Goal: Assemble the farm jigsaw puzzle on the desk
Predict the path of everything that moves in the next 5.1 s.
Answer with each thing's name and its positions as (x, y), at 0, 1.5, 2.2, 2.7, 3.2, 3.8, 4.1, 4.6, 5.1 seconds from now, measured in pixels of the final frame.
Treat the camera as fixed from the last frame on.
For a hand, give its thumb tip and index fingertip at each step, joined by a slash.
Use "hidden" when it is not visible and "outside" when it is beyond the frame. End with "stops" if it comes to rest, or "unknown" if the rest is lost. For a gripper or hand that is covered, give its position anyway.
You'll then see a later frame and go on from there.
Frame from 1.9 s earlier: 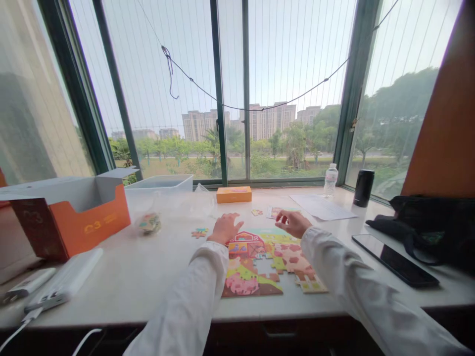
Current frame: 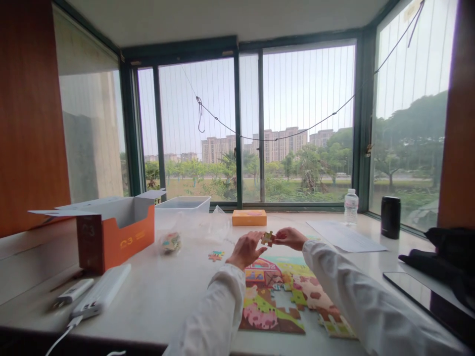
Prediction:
yellow-green jigsaw piece: (268, 238) (310, 316) (304, 307) (301, 309) (302, 313) (299, 312) (302, 312) (294, 309) (294, 309)
left hand: (266, 249)/(267, 236) (320, 334)/(318, 317) (319, 325)/(309, 298) (293, 320)/(312, 316) (292, 322)/(312, 316) (292, 323)/(311, 318) (295, 322)/(316, 317) (293, 323)/(315, 319) (287, 310)/(295, 293)
right hand: (273, 243)/(275, 243) (330, 322)/(323, 318) (326, 311)/(316, 298) (319, 305)/(309, 300) (319, 310)/(312, 305) (316, 308)/(312, 303) (319, 307)/(315, 304) (323, 307)/(319, 301) (331, 299)/(328, 296)

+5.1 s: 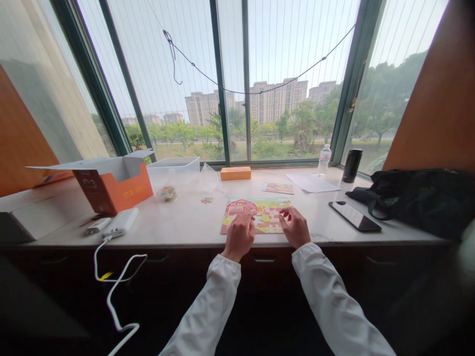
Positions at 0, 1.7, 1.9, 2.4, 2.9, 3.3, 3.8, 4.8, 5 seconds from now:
teal and red jigsaw piece: (207, 200) (205, 200) (205, 198) (234, 197) (252, 214) stops
left hand: (250, 222)/(257, 213) (200, 206)/(201, 198) (203, 206)/(202, 196) (231, 205)/(230, 193) (250, 223)/(253, 211) (250, 222)/(255, 213) (251, 220)/(252, 217) (247, 217)/(250, 222) (239, 216)/(248, 213)
right hand: (281, 215)/(280, 214) (209, 207)/(211, 199) (209, 203)/(211, 198) (237, 199)/(238, 192) (257, 217)/(258, 214) (258, 217)/(259, 215) (259, 219)/(259, 217) (259, 221)/(258, 219) (266, 217)/(264, 214)

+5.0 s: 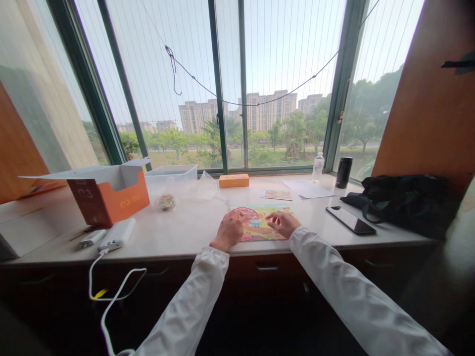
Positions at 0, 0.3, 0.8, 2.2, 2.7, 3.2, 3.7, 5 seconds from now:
left hand: (243, 223)/(251, 220) (206, 223)/(206, 230) (199, 223)/(191, 240) (193, 225)/(194, 238) (191, 225)/(193, 238) (191, 225)/(193, 238) (190, 225)/(191, 239) (189, 228)/(190, 241)
right hand: (268, 223)/(266, 220) (312, 220)/(316, 222) (325, 216)/(326, 221) (334, 221)/(331, 228) (333, 222)/(331, 231) stops

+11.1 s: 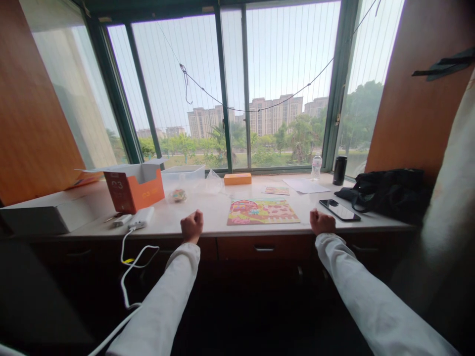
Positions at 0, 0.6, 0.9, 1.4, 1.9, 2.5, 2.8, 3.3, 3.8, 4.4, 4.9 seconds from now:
left hand: (199, 212)/(200, 222) (198, 212)/(199, 224) (197, 214)/(197, 227) (195, 218)/(195, 230) (199, 214)/(199, 225) (203, 210)/(199, 224) (206, 217)/(203, 229) (206, 213)/(205, 224) stops
right hand: (313, 210)/(312, 219) (315, 213)/(316, 224) (324, 214)/(322, 225) (321, 219)/(320, 228) (319, 214)/(321, 226) (319, 216)/(322, 228) (320, 217)/(321, 229) (315, 213)/(317, 224) (318, 208)/(320, 220) (315, 209)/(317, 220) (313, 211)/(314, 221)

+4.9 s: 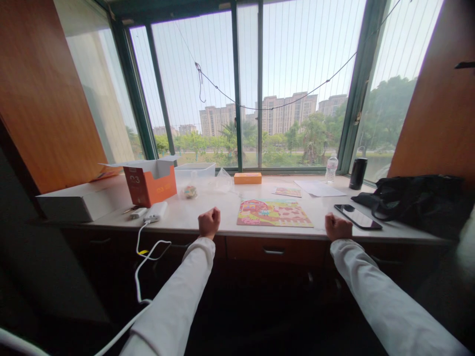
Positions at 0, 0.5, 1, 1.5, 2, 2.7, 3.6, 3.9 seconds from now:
left hand: (217, 209)/(217, 219) (216, 209)/(216, 220) (215, 211)/(215, 222) (213, 212)/(213, 224) (217, 209)/(217, 220) (215, 209)/(215, 221) (211, 215)/(210, 228) (208, 217)/(210, 229)
right hand: (328, 215)/(328, 225) (329, 216)/(329, 227) (330, 217)/(331, 229) (332, 220)/(334, 232) (328, 216)/(329, 227) (334, 215)/(336, 227) (338, 225)/(337, 233) unknown

